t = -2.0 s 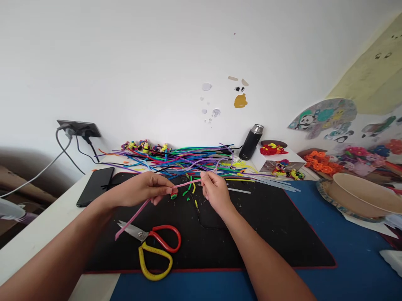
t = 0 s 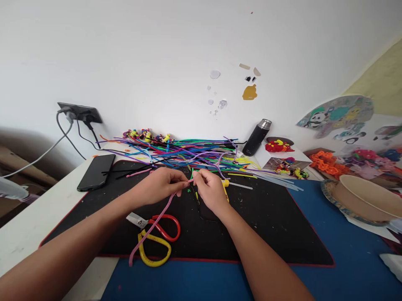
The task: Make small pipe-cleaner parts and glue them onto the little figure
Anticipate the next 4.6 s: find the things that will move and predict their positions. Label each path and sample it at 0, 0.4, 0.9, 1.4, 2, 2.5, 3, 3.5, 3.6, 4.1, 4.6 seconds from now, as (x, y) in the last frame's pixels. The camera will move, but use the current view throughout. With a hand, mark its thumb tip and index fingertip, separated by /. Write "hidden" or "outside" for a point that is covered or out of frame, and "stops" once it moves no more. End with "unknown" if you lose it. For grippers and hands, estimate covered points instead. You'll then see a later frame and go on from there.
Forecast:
pink pipe cleaner: (163, 212) (159, 214) (155, 216) (162, 195) (162, 190) (161, 189) (156, 197) (156, 192) (157, 191) (160, 192) (161, 187)
left hand: (191, 184)/(184, 192) (189, 177)/(180, 186) (196, 184)/(183, 192) (193, 183)/(186, 189) (183, 187)/(174, 192) (176, 190)/(169, 193) (181, 192)/(183, 190) (183, 184)/(179, 188) (184, 183)/(178, 188) (187, 183)/(182, 188) (185, 181)/(180, 185)
right hand: (194, 171)/(198, 185) (196, 167)/(193, 177) (190, 172)/(192, 182) (202, 164)/(202, 175) (203, 164)/(200, 173) (201, 165)/(198, 175) (190, 173)/(191, 184) (189, 173)/(188, 184) (195, 169)/(193, 180) (191, 171)/(190, 177) (190, 173)/(190, 179)

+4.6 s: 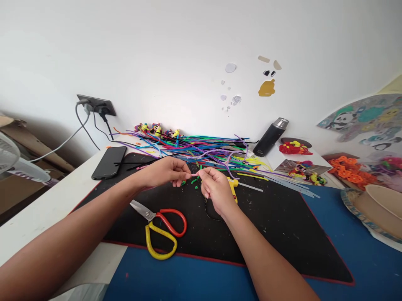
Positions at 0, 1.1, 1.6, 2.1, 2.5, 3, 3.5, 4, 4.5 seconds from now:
pink pipe cleaner: (170, 181) (176, 153) (176, 153) (182, 159) (186, 159) (188, 164) (166, 186) (194, 177) (195, 176)
scissors with red and yellow handles: (153, 219) (153, 220) (153, 215) (154, 214) (157, 207) (158, 204) stops
left hand: (194, 178)/(188, 181) (178, 155)/(172, 160) (179, 157)/(171, 162) (183, 161)/(175, 166) (185, 163)/(178, 167) (190, 168)/(182, 172) (197, 179)/(191, 187) (200, 180)/(192, 186) (199, 180)/(193, 184)
right hand: (199, 169)/(198, 176) (155, 237)/(161, 218) (158, 230)/(161, 214) (152, 233)/(158, 215) (157, 220)/(161, 214) (191, 178)/(189, 183) (197, 170)/(197, 173) (197, 172)/(199, 176) (198, 170)/(200, 176)

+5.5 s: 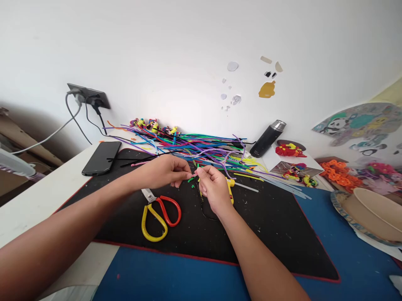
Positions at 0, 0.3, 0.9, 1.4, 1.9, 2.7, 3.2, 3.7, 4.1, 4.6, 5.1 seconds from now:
pink pipe cleaner: (193, 175) (193, 173) (153, 189) (158, 186) (156, 185) (162, 197) (171, 211) (170, 215) (170, 229) (192, 218) (182, 220)
left hand: (194, 177)/(187, 182) (194, 176)/(185, 181) (195, 174)/(189, 181) (195, 173)/(188, 181) (193, 174)/(185, 181) (196, 171)/(187, 179) (201, 183)/(190, 188) (192, 169)/(187, 173) (185, 177)/(188, 175) (186, 172)/(186, 174) (188, 170)/(185, 172)
right hand: (198, 167)/(198, 175) (198, 166)/(195, 173) (201, 166)/(196, 172) (198, 166)/(197, 175) (197, 167)/(196, 176) (202, 165)/(197, 171) (194, 170)/(194, 177) (192, 173)/(193, 181) (187, 178)/(189, 186) (191, 174)/(189, 182) (190, 173)/(190, 182)

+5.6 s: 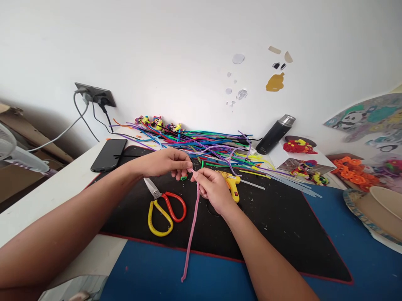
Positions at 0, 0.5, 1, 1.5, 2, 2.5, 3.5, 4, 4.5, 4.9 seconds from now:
pink pipe cleaner: (195, 219) (194, 219) (176, 206) (186, 213) (190, 219) (188, 213) (194, 208) (192, 214) (191, 212) (190, 211)
left hand: (197, 168)/(187, 175) (195, 174)/(188, 178) (202, 165)/(193, 170) (201, 165)/(192, 170) (194, 173)/(187, 176) (201, 164)/(194, 167) (200, 169)/(193, 172) stops
right hand: (192, 173)/(192, 182) (192, 172)/(192, 181) (197, 167)/(195, 177) (196, 168)/(194, 178) (190, 172)/(190, 183) (196, 168)/(195, 177) (199, 168)/(199, 176) (195, 171)/(196, 179) stops

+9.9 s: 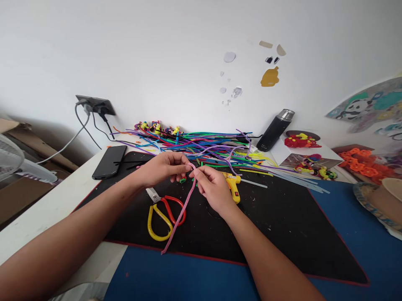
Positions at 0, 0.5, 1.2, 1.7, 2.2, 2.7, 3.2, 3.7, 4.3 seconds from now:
pink pipe cleaner: (183, 209) (182, 212) (187, 213) (174, 212) (166, 212) (167, 211) (182, 224) (176, 218) (179, 220)

